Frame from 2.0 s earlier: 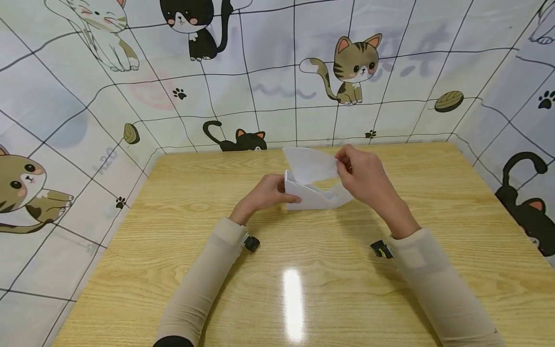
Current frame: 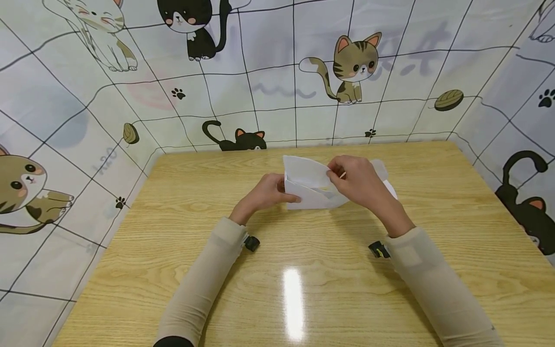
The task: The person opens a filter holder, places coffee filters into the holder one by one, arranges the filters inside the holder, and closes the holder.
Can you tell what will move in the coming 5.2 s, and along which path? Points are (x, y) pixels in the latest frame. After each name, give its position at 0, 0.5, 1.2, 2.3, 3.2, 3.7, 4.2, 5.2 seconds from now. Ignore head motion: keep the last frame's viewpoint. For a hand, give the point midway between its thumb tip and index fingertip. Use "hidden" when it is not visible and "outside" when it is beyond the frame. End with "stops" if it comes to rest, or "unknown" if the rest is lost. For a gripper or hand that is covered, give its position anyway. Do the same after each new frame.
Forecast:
white paper coffee filter: (306, 173) (307, 174) (308, 176) (307, 181) (307, 181) (306, 184) stops
right hand: (331, 173) (330, 175) (327, 176) (325, 180) (326, 180) (324, 184) (322, 187) (322, 190)

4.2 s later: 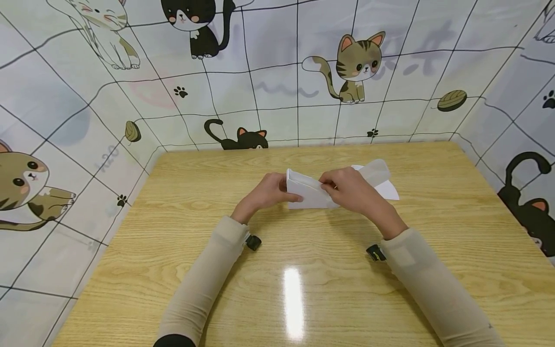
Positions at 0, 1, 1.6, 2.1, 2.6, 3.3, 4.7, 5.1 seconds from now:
right hand: (324, 186) (324, 190) (323, 192) (323, 191) (325, 191) (337, 180) (387, 145) (392, 150)

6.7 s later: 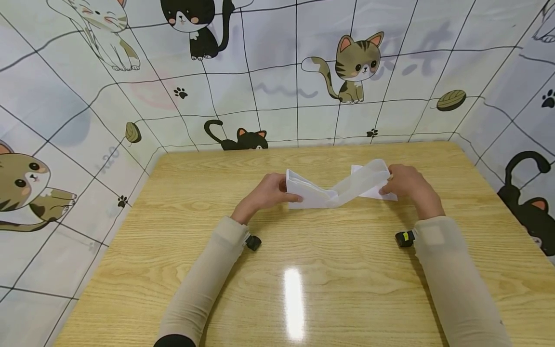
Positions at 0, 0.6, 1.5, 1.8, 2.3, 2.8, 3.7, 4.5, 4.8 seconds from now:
white paper coffee filter: (374, 184) (376, 183) (376, 183) (376, 180) (378, 174) (379, 170) (380, 160) (379, 153) (378, 150)
right hand: (388, 185) (388, 187) (393, 186) (393, 182) (397, 176) (399, 173) (400, 166) (401, 158) (401, 156)

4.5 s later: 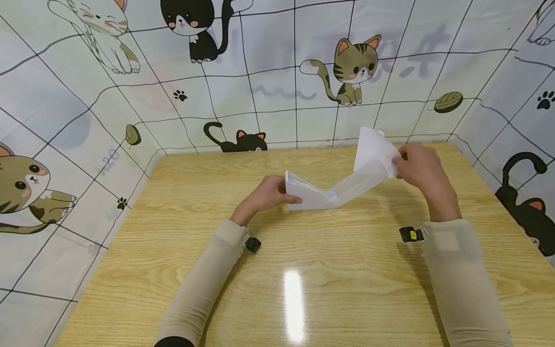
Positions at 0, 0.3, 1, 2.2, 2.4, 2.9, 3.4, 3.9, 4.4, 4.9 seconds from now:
white paper coffee filter: (375, 154) (373, 151) (372, 147) (372, 136) (367, 137) (357, 141) (352, 144) (340, 151) (331, 156) (322, 161)
right hand: (399, 160) (398, 157) (396, 152) (401, 143) (396, 143) (385, 146) (378, 149) (366, 154) (357, 160) (348, 163)

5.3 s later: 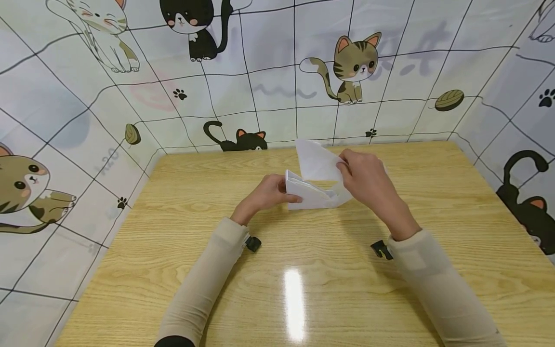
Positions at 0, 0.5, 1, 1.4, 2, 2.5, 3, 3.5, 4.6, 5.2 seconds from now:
white paper coffee filter: (317, 163) (309, 169) (307, 170) (305, 172) (306, 173) (307, 173) (306, 174) (306, 175) (306, 178) (305, 183)
right hand: (342, 164) (335, 169) (333, 171) (330, 172) (329, 176) (328, 174) (327, 177) (326, 176) (325, 180) (325, 181)

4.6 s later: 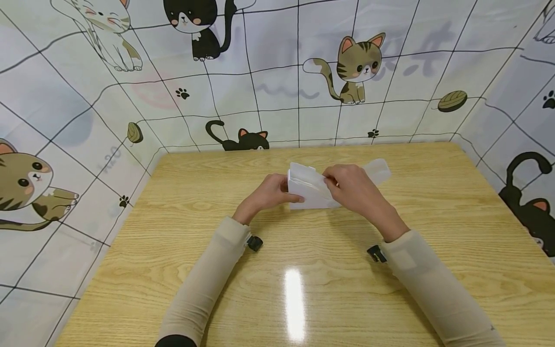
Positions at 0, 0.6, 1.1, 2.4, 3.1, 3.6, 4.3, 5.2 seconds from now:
right hand: (327, 180) (327, 181) (326, 184) (326, 186) (326, 188) (325, 188) (329, 184) (357, 160)

